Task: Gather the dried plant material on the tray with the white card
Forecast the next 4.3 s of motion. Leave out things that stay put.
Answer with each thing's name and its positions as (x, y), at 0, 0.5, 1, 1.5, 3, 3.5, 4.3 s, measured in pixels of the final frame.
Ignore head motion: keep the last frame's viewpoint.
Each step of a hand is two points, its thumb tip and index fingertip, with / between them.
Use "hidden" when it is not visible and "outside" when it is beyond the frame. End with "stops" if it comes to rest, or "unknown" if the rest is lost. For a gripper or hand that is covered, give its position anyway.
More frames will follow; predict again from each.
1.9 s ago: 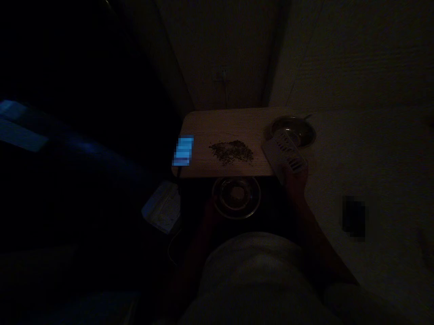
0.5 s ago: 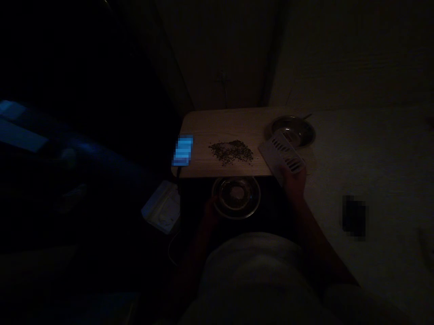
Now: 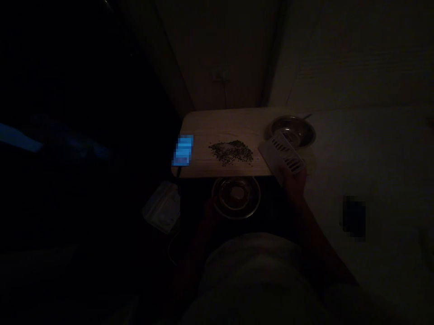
white slotted card: (281, 155) (280, 156) (280, 155) (275, 153) (244, 157) (254, 154) (255, 154)
right hand: (282, 165)/(288, 162) (282, 165)/(288, 161) (282, 165)/(288, 161) (280, 162)/(285, 158) (252, 161)/(252, 156) (261, 159)/(262, 154) (261, 158)/(262, 153)

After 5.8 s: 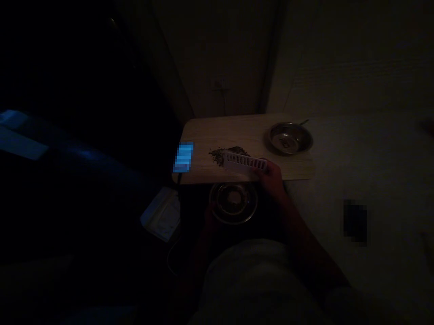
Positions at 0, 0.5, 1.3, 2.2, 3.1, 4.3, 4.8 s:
white slotted card: (245, 165) (249, 166) (257, 158) (254, 163) (253, 167) (255, 163) (251, 164)
right hand: (253, 168)/(253, 164) (258, 169)/(258, 165) (264, 163)/(264, 158) (262, 167)/(263, 163) (263, 171)/(264, 167) (262, 167)/(263, 163) (259, 168)/(261, 164)

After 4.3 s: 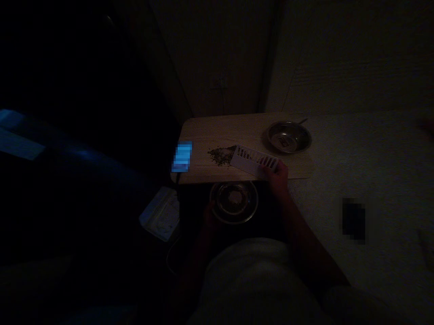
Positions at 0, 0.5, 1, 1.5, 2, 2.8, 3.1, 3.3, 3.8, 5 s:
white slotted card: (254, 162) (250, 163) (247, 164) (245, 165) (244, 167) (254, 161) (255, 157) (250, 160) (251, 161) (253, 164)
right hand: (262, 166)/(263, 162) (258, 167)/(260, 163) (255, 167)/(256, 165) (253, 168)/(254, 164) (251, 170)/(252, 167) (262, 165)/(263, 161) (261, 163)/(261, 159) (258, 164)/(257, 160) (260, 165)/(260, 162) (260, 168)/(262, 165)

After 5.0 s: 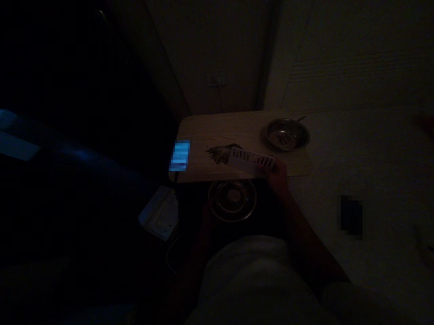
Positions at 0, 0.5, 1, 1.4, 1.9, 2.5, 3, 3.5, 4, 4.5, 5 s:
white slotted card: (251, 162) (250, 163) (246, 168) (256, 159) (251, 160) (257, 160) (257, 162) (253, 165) (251, 163) (246, 166) (243, 169)
right hand: (259, 166)/(260, 163) (258, 166)/(259, 164) (255, 171)/(256, 168) (263, 163)/(263, 159) (259, 164)/(260, 161) (264, 164)/(264, 160) (265, 165)/(265, 161) (260, 168)/(261, 164) (259, 168)/(261, 165) (254, 170)/(256, 168) (251, 173)/(253, 171)

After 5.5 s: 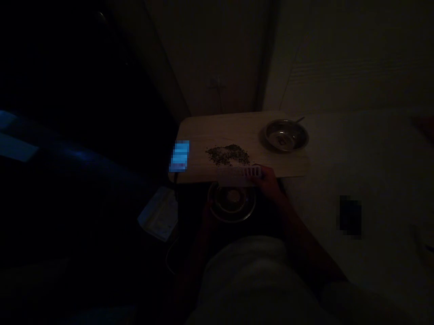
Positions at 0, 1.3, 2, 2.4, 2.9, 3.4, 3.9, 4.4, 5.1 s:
white slotted card: (239, 175) (270, 156) (273, 156) (268, 150) (250, 149) (250, 151) (256, 144) (236, 142) (236, 154)
right hand: (248, 177)/(249, 174) (273, 161)/(277, 159) (274, 161)/(280, 161) (266, 160)/(269, 156) (251, 158)/(252, 154) (252, 157)/(255, 153) (258, 150)/(260, 145) (244, 144)/(238, 139) (244, 157)/(237, 153)

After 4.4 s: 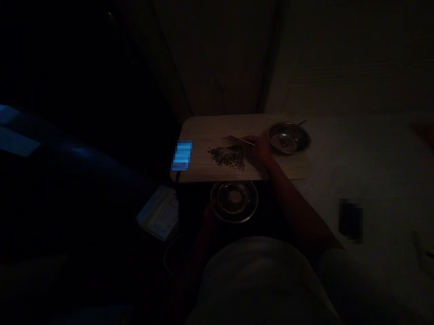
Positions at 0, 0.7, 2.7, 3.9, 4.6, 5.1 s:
white slotted card: (239, 143) (239, 155) (217, 150) (228, 149) (234, 150) (236, 146)
right hand: (247, 144)/(241, 140) (246, 158)/(240, 153) (224, 147)/(219, 147) (232, 148)/(230, 147) (239, 150)/(236, 148) (243, 149)/(240, 146)

